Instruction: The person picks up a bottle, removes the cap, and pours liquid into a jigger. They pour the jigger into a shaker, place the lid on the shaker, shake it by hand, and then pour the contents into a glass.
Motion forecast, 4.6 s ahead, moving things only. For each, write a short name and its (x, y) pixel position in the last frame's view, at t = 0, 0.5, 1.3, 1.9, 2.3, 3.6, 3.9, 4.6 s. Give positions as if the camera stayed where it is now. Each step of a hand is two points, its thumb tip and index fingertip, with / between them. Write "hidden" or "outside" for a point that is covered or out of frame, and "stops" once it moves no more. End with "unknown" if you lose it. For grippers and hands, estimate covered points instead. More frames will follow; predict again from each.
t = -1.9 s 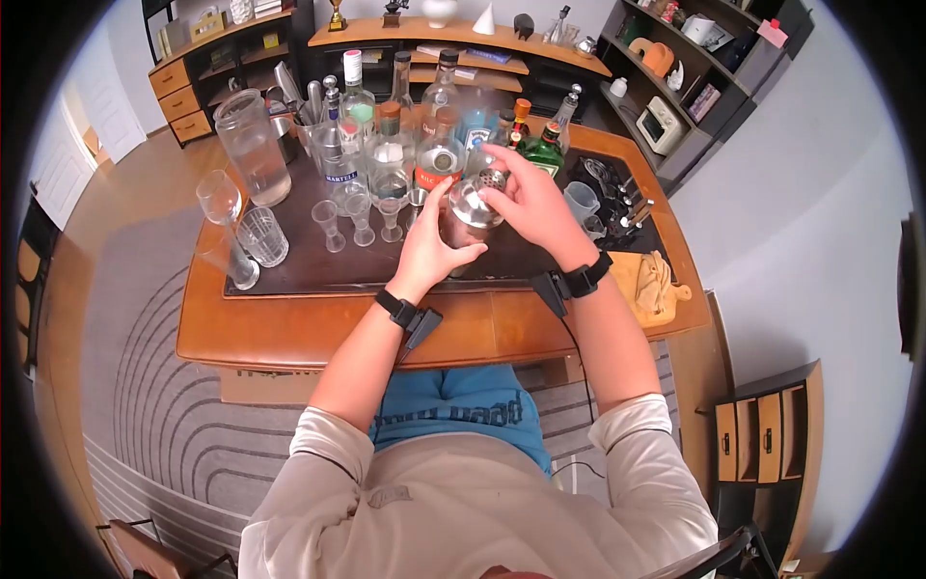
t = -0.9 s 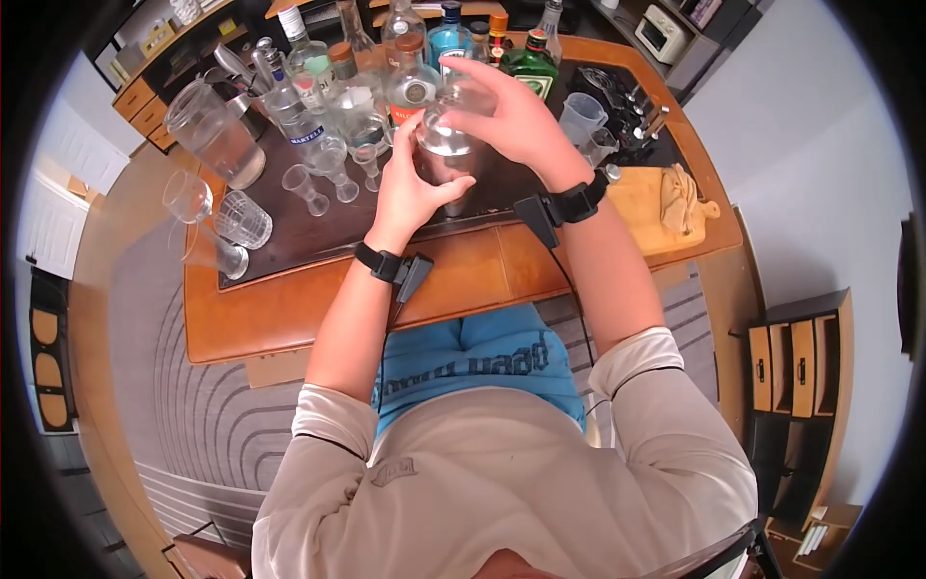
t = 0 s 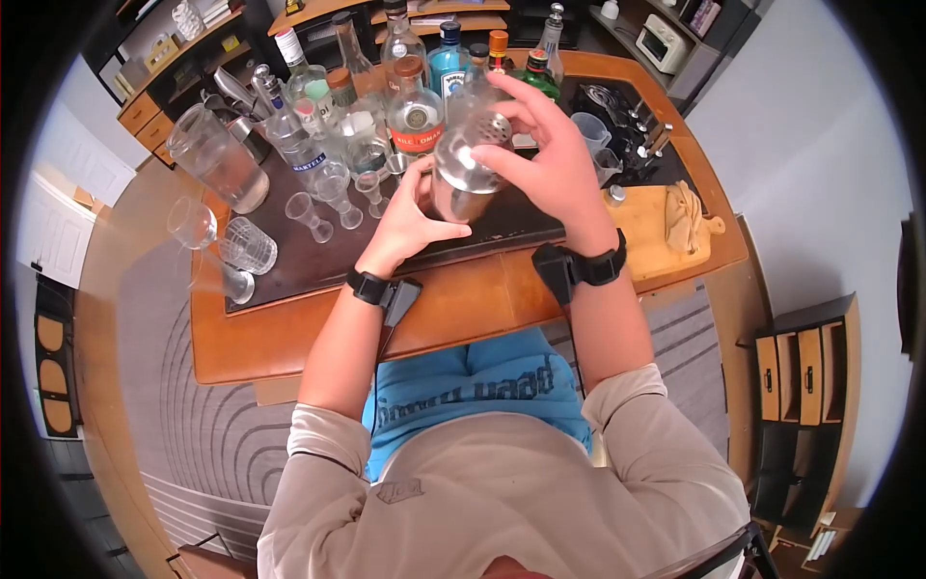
stainless steel cocktail shaker with strainer lid: (467, 171) (464, 141) (472, 155) (492, 131) (494, 126) (470, 115) (470, 116) (479, 124)
left hand: (470, 229)/(446, 158) (464, 211)/(453, 149) (430, 181)/(449, 163) (407, 181)/(453, 167) (399, 178)/(446, 160) (401, 175)/(446, 153) (396, 176)/(440, 152) (405, 176)/(456, 157)
right hand: (472, 156)/(484, 75) (467, 110)/(480, 30) (456, 139)/(457, 54) (494, 99)/(504, 36) (497, 101)/(506, 39) (466, 119)/(445, 81) (470, 102)/(455, 47) (474, 109)/(509, 17)

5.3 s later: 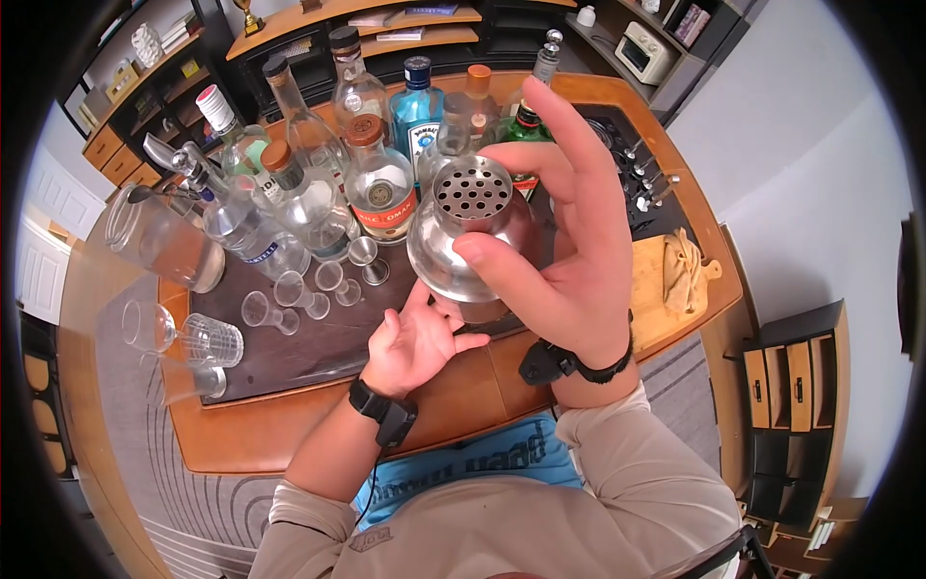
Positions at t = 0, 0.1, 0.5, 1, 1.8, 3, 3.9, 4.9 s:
stainless steel cocktail shaker with strainer lid: (472, 243) (470, 245) (435, 264) (442, 231) (441, 231) (437, 220) (424, 203) (461, 238)
left hand: (385, 308)/(449, 260) (385, 308)/(448, 259) (407, 292)/(426, 255) (411, 296)/(405, 248) (389, 298)/(411, 244) (387, 296)/(429, 257) (372, 288)/(420, 257) (387, 295)/(435, 256)
right hand: (465, 249)/(524, 88) (461, 253)/(515, 92) (422, 300)/(421, 148) (441, 242)/(447, 115) (418, 267)/(474, 88) (424, 285)/(441, 128) (460, 246)/(503, 135) (449, 266)/(490, 93)

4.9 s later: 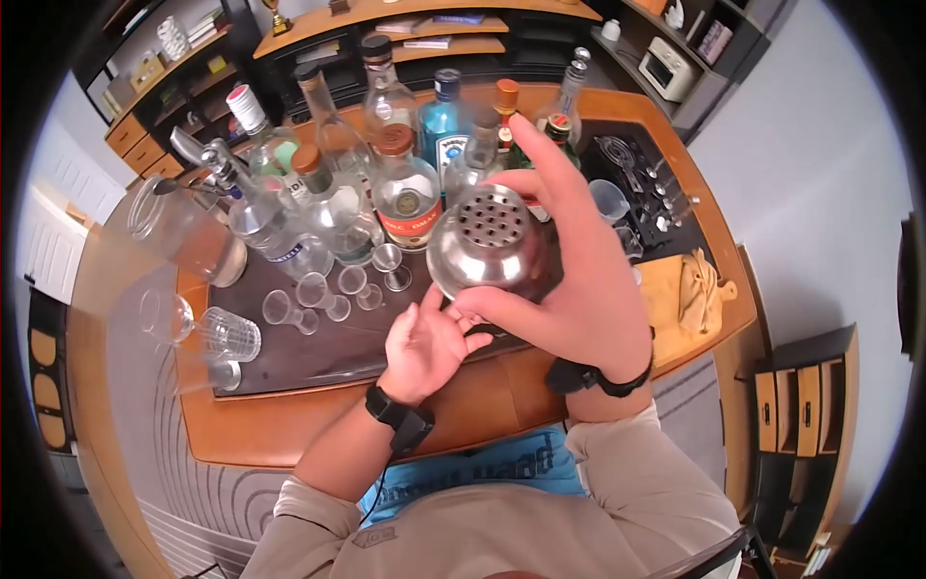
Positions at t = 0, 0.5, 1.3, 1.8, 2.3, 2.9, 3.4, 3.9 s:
stainless steel cocktail shaker with strainer lid: (486, 252) (505, 243) (485, 238) (496, 269) (485, 237) (479, 246) (486, 260) (481, 245)
right hand: (475, 280)/(523, 117) (478, 270)/(530, 113) (460, 280)/(507, 128) (458, 307)/(504, 128) (463, 261)/(502, 113) (455, 278)/(498, 122) (464, 275)/(510, 120) (459, 275)/(496, 125)

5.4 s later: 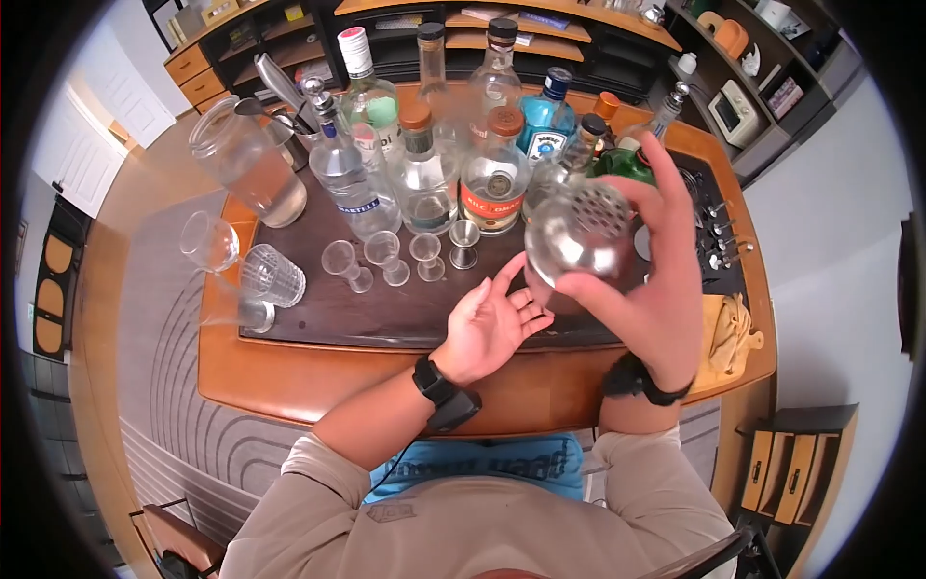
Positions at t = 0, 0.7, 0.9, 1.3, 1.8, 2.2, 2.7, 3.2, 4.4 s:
stainless steel cocktail shaker with strainer lid: (574, 246) (571, 235) (578, 259) (559, 255) (552, 255) (549, 244) (578, 251) (572, 242) (570, 244)
left hand: (484, 275)/(529, 254) (482, 275)/(520, 249) (483, 275)/(521, 249) (515, 298)/(539, 269) (512, 296)/(542, 280) (512, 287)/(545, 283) (506, 282)/(534, 263) (498, 278)/(536, 262) (504, 284)/(533, 261)
right hand: (572, 263)/(641, 140) (566, 261)/(630, 139) (565, 286)/(636, 148) (539, 295)/(613, 145) (538, 302)/(606, 147) (543, 289)/(604, 145) (569, 279)/(625, 144) (573, 269)/(628, 138) (561, 264)/(627, 133)

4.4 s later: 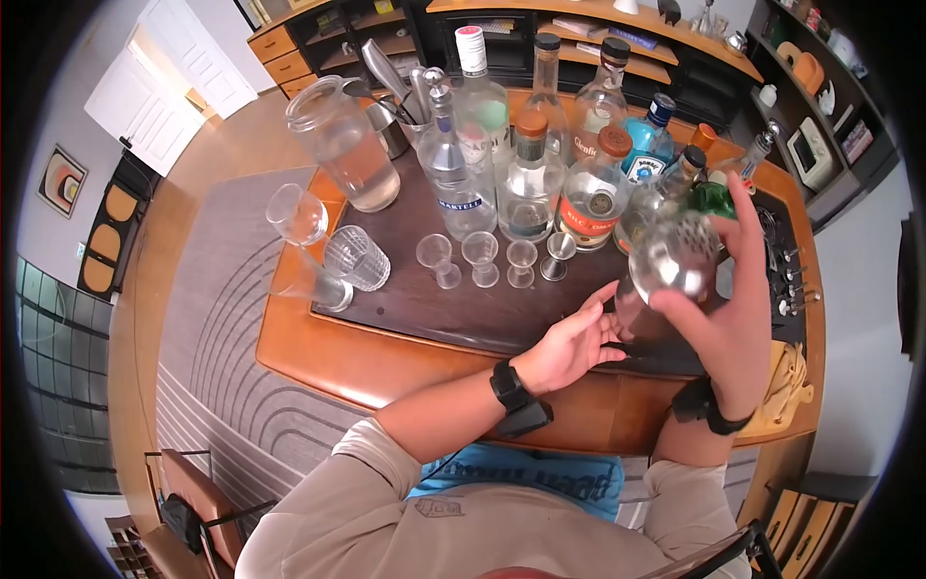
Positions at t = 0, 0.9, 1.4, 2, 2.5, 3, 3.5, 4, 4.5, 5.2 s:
stainless steel cocktail shaker with strainer lid: (666, 272) (677, 267) (695, 286) (679, 305) (666, 279) (675, 277) (657, 304) (662, 265) (678, 299) (682, 301)
left hand: (595, 301)/(622, 283) (594, 298)/(619, 283) (590, 296)/(620, 280) stops
right hand: (662, 291)/(735, 175) (681, 281)/(742, 177) (704, 308)/(767, 193) (679, 332)/(749, 205) (667, 314)/(732, 190) (669, 320)/(739, 191) (666, 336)/(733, 195) (670, 303)/(732, 185) (676, 331)/(739, 201) (683, 329)/(743, 203)

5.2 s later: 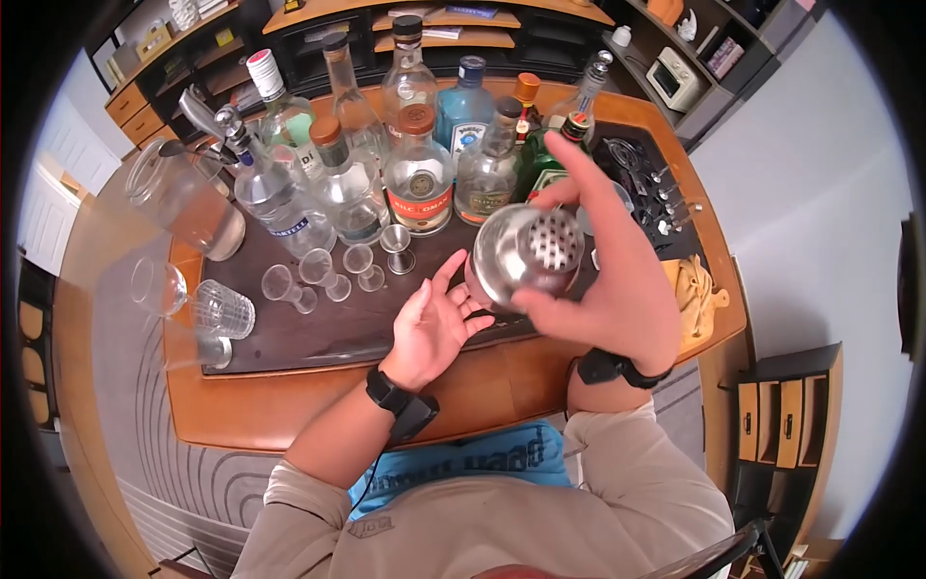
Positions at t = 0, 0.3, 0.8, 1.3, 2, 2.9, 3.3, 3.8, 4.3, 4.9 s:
stainless steel cocktail shaker with strainer lid: (521, 258) (515, 243) (495, 272) (508, 234) (504, 243) (510, 270) (493, 266) (519, 240) (517, 272) (477, 222)
right hand: (515, 290)/(546, 136) (515, 265)/(548, 129) (494, 307)/(508, 150) (507, 275)/(523, 139) (511, 275)/(530, 135) (508, 295)/(532, 139) (490, 298)/(509, 148) (513, 263)/(541, 129) (505, 289)/(528, 146) (463, 245)/(508, 112)

